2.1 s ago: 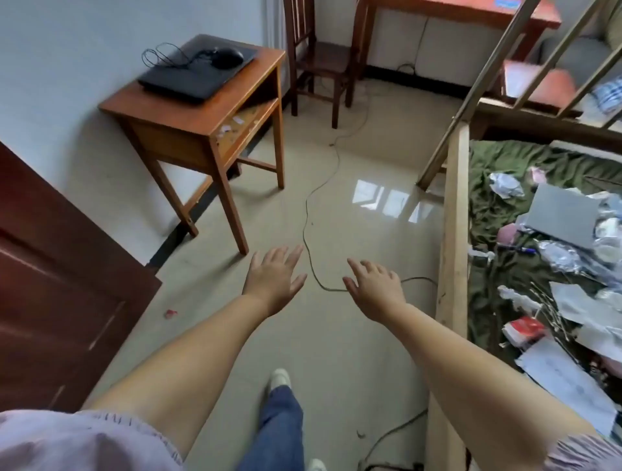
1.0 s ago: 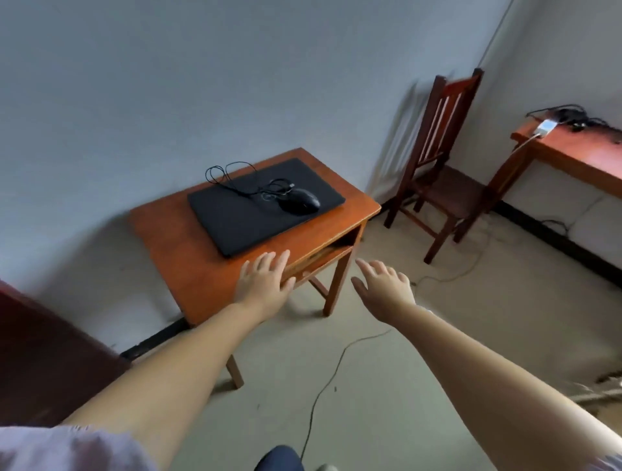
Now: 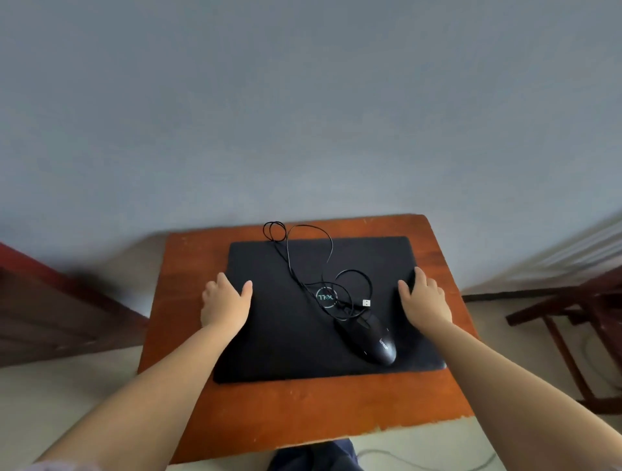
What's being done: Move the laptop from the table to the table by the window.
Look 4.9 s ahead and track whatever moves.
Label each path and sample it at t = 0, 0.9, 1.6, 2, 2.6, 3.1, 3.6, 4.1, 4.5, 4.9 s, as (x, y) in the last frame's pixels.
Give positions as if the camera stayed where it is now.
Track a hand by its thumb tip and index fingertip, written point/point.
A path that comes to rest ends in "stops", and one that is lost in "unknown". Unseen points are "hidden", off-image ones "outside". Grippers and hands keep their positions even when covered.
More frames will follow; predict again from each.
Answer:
black Dell laptop: (323, 306) (335, 311) (468, 383) outside outside outside outside outside outside outside
black wired mouse: (368, 336) (382, 349) outside outside outside outside outside outside outside outside
mouse cable with USB plug: (363, 303) (378, 309) (540, 433) outside outside outside outside outside outside outside
left hand: (246, 280)/(220, 275) (252, 265)/(233, 292) (423, 272)/(387, 288) (620, 384)/(547, 366) outside outside outside outside outside outside
right hand: (402, 280)/(418, 267) (430, 268)/(437, 289) outside outside unknown

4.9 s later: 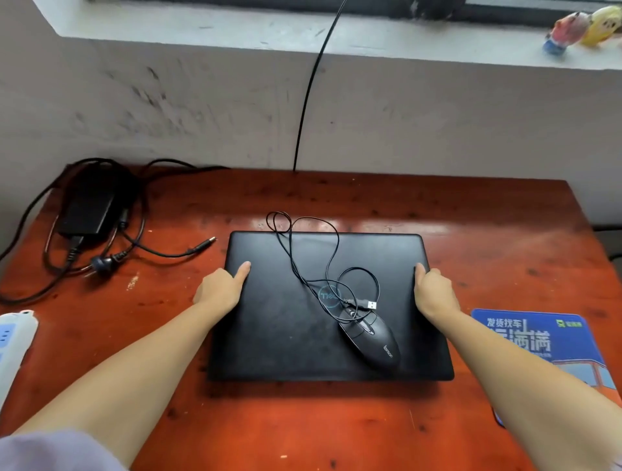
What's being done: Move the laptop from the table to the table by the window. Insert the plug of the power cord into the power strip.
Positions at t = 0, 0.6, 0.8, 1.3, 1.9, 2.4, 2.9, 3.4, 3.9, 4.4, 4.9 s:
black Dell laptop: (328, 303) (328, 305) (330, 303) (329, 303) (329, 287) stops
black power cord with three-pin plug: (102, 266) (102, 266) (102, 266) (102, 266) (102, 266) (102, 266) (108, 264) (30, 301) outside outside outside
left hand: (245, 262)/(224, 284) (248, 261)/(222, 280) (249, 262)/(222, 281) (243, 264)/(214, 268) (160, 320)/(150, 311) (77, 322)/(76, 309) (17, 325)/(25, 310) (1, 301)/(20, 298) (3, 330)/(2, 317) (20, 370)/outside (3, 377)/outside
right hand: (420, 265)/(428, 281) (420, 263)/(433, 276) (421, 263)/(435, 276) (418, 251)/(425, 249) (259, 270)/(261, 259) (152, 286)/(161, 272) (127, 267)/(121, 252) (49, 302)/(51, 289) (16, 317)/(16, 328) outside outside

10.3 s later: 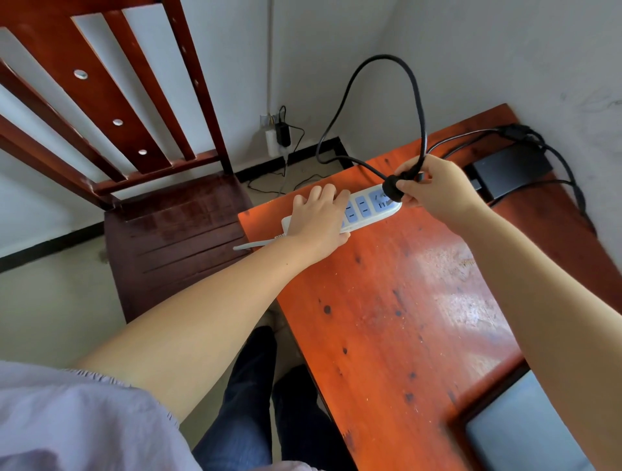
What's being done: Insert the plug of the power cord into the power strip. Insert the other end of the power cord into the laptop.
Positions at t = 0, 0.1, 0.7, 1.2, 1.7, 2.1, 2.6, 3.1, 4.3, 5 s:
black Dell laptop: (527, 429) (527, 429) (527, 429) (527, 429) (527, 429) (527, 429) (527, 429) (527, 429) outside outside
black power cord with three-pin plug: (395, 187) (395, 188) (385, 191) (386, 195) (381, 197) (379, 196) stops
black charger cable with barrel connector: hidden hidden hidden hidden hidden hidden (414, 180) outside (548, 329) (603, 349)
left hand: (349, 226)/(346, 183) (349, 225)/(346, 183) (349, 225)/(346, 183) (349, 226)/(346, 184) (345, 232)/(344, 188) (435, 202)/(440, 205) (419, 160)/(425, 162) outside (550, 324)/(546, 321) (608, 341)/(603, 343)
right hand: (404, 183)/(397, 174) (406, 186)/(399, 178) (394, 183)/(387, 176) (397, 189)/(389, 182) (387, 201)/(380, 187) (471, 243)/(463, 223) (464, 227)/(461, 188) (521, 274)/(516, 244) (584, 318)/(590, 355) outside

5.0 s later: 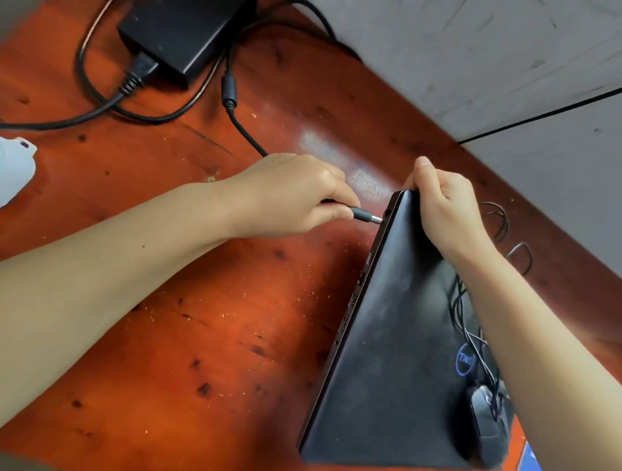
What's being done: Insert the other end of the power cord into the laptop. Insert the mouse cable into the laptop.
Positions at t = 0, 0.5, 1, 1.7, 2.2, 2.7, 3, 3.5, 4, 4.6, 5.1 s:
black Dell laptop: (423, 354) (421, 360) (423, 345) (417, 335) (415, 335) (415, 335) (415, 335) (415, 335) (415, 335) (415, 335) (419, 340)
black wired mouse: (488, 423) (488, 423) (488, 423) (488, 423) (488, 423) (466, 407) (499, 398) (548, 460) outside stops
black charger cable with barrel connector: (363, 215) (368, 210) (372, 206) (337, 206) stops
mouse cable with USB plug: (479, 368) (479, 368) (479, 368) (479, 368) (477, 363) (475, 359) (567, 329) outside outside (563, 381) (552, 363)
right hand: (419, 157)/(409, 202) (415, 161)/(407, 206) (406, 158)/(414, 198) (385, 209)/(377, 216) (506, 380)/(504, 363) (442, 406)/(474, 370) (494, 415)/(531, 383) outside outside (570, 379)/(562, 402) (558, 361)/(547, 362)

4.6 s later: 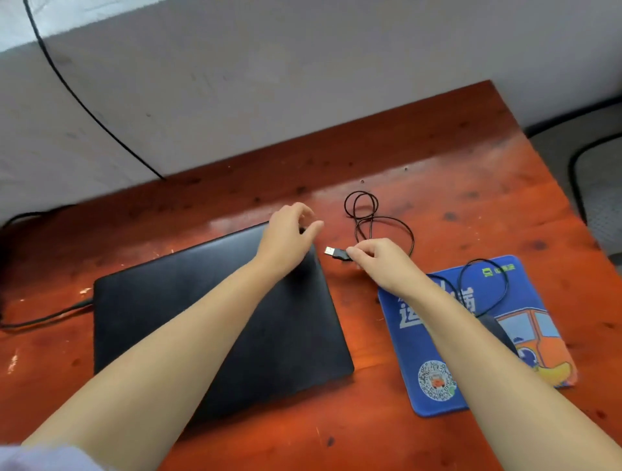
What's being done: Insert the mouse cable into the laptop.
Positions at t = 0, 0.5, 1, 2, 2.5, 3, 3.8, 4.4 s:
black Dell laptop: (219, 325) (228, 324) (232, 328) (231, 326) stops
mouse cable with USB plug: (336, 253) (328, 246) (324, 233) (319, 235) stops
left hand: (319, 220)/(314, 220) (305, 216)/(295, 224) (298, 204)/(295, 214) stops
right hand: (346, 245)/(353, 269) (333, 240)/(329, 247) (327, 221)/(322, 233) (317, 221)/(322, 235) (320, 226)/(316, 226) (322, 222)/(328, 241) (316, 219)/(323, 244) (316, 218)/(328, 242)

